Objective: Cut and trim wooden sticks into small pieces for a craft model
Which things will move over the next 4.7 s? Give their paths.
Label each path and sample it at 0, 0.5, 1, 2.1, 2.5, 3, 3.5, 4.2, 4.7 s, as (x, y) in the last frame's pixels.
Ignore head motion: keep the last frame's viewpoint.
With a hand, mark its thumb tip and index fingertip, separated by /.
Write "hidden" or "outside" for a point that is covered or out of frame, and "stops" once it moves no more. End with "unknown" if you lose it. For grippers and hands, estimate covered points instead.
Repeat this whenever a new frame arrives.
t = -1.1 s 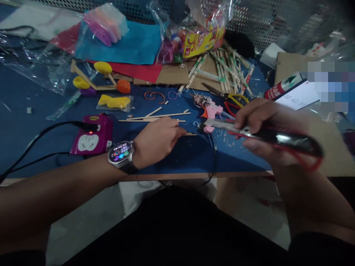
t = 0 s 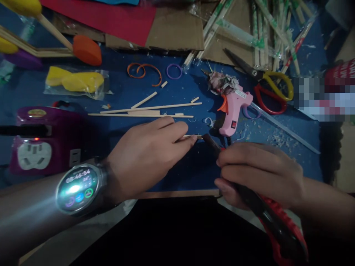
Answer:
red and black utility knife: (258, 203) (243, 201) (225, 201) (214, 197) (216, 196) (221, 200) (219, 197) (223, 199) hidden
short wooden stick piece: hidden hidden hidden (189, 137) (190, 137) (196, 137) stops
left hand: (189, 144)/(189, 144) (188, 143)/(187, 147) (188, 148)/(190, 143) (190, 155)/(191, 140) (197, 143)/(181, 140) (193, 139)/(184, 140) (194, 144)/(182, 143) (193, 141)/(181, 142) (192, 136)/(175, 145)
right hand: (216, 178)/(221, 180) (211, 176)/(215, 179) (198, 188)/(204, 184) (196, 183)/(204, 185) (198, 184)/(207, 188) (203, 184)/(208, 187) (201, 183)/(207, 187) (205, 180)/(208, 185) unknown

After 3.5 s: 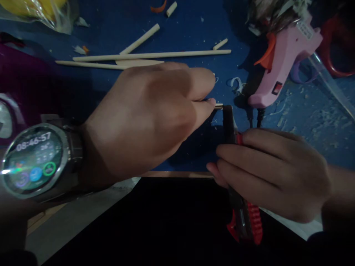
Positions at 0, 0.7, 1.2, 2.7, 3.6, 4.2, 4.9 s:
red and black utility knife: (239, 183) (246, 187) hidden (239, 186) (231, 177) (229, 174) (228, 173)
left hand: (220, 111)/(195, 115) (218, 107)/(192, 113) (215, 100)/(185, 117) (217, 105)/(182, 125) (201, 103)/(182, 128) (204, 102)/(183, 127) (209, 100)/(185, 126)

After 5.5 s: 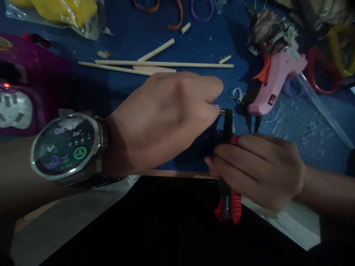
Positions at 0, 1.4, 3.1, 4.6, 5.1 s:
red and black utility knife: (229, 174) (229, 179) (248, 184) (229, 174) (228, 174)
left hand: (207, 110)/(192, 128) (214, 113)/(197, 123) (209, 120)/(217, 118) (216, 125)/(199, 127) (216, 118)/(200, 126)
right hand: (210, 162)/(218, 166) (209, 162)/(219, 167) (224, 162)/(232, 176) (209, 161)/(216, 166) (209, 160)/(217, 166)

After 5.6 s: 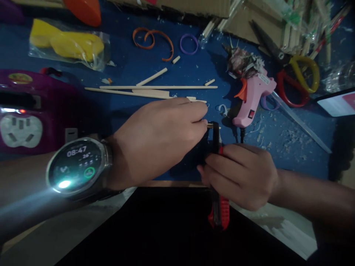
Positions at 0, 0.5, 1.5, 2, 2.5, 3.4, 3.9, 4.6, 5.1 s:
red and black utility knife: (219, 181) (219, 185) (217, 183) (219, 184) (219, 182) (228, 177) (229, 178) (227, 181) (232, 174)
left hand: (205, 139)/(190, 141) (199, 131)/(189, 137) (198, 125)/(189, 140) (197, 124)/(196, 126) (196, 129)/(195, 132) (198, 135)/(194, 139) (199, 135)/(229, 129) (199, 134)/(223, 132) (201, 131)/(208, 128)
right hand: (201, 169)/(209, 174) (201, 170)/(209, 175) (199, 172)/(207, 176) (202, 172)/(209, 176) (207, 176)/(206, 178) (218, 169)/(217, 177) (217, 165)/(217, 174) (211, 184)/(220, 153) (223, 177)/(223, 145)

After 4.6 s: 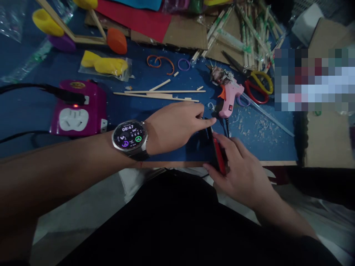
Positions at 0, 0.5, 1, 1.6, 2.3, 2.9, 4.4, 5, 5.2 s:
red and black utility knife: (220, 155) (223, 150) (232, 146) (220, 146) (217, 146) (215, 146) (210, 147) (208, 144) (208, 143)
short wooden stick piece: hidden hidden (200, 117) (199, 116) (198, 117) hidden hidden (194, 105) (194, 105)
left hand: (195, 124)/(213, 122) (197, 120)/(202, 120) (196, 123)/(198, 126) (196, 123)/(196, 126) (196, 123)/(197, 125) (196, 122)/(196, 125) (196, 123)/(198, 126) (200, 146)/(203, 121) (201, 145)/(204, 121)
right hand: (208, 162)/(212, 135) (217, 156)/(214, 129) (227, 157)/(228, 125) (218, 154)/(213, 124) (217, 156)/(212, 126) (215, 154)/(210, 125) (213, 153)/(209, 124) stops

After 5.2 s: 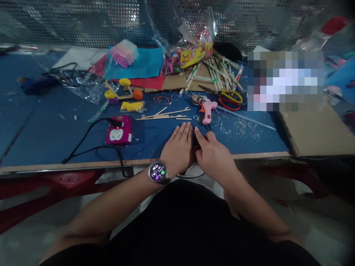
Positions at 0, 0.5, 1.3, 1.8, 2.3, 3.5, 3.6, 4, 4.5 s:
red and black utility knife: (197, 143) (197, 143) (200, 148) (206, 144) (201, 145) stops
right hand: (200, 148)/(196, 130) (200, 148)/(196, 129) (206, 153)/(200, 134) (209, 151)/(203, 132) (204, 149)/(198, 131) (206, 152)/(200, 133) (206, 152)/(200, 133) (204, 151)/(198, 131) (204, 149)/(199, 130)

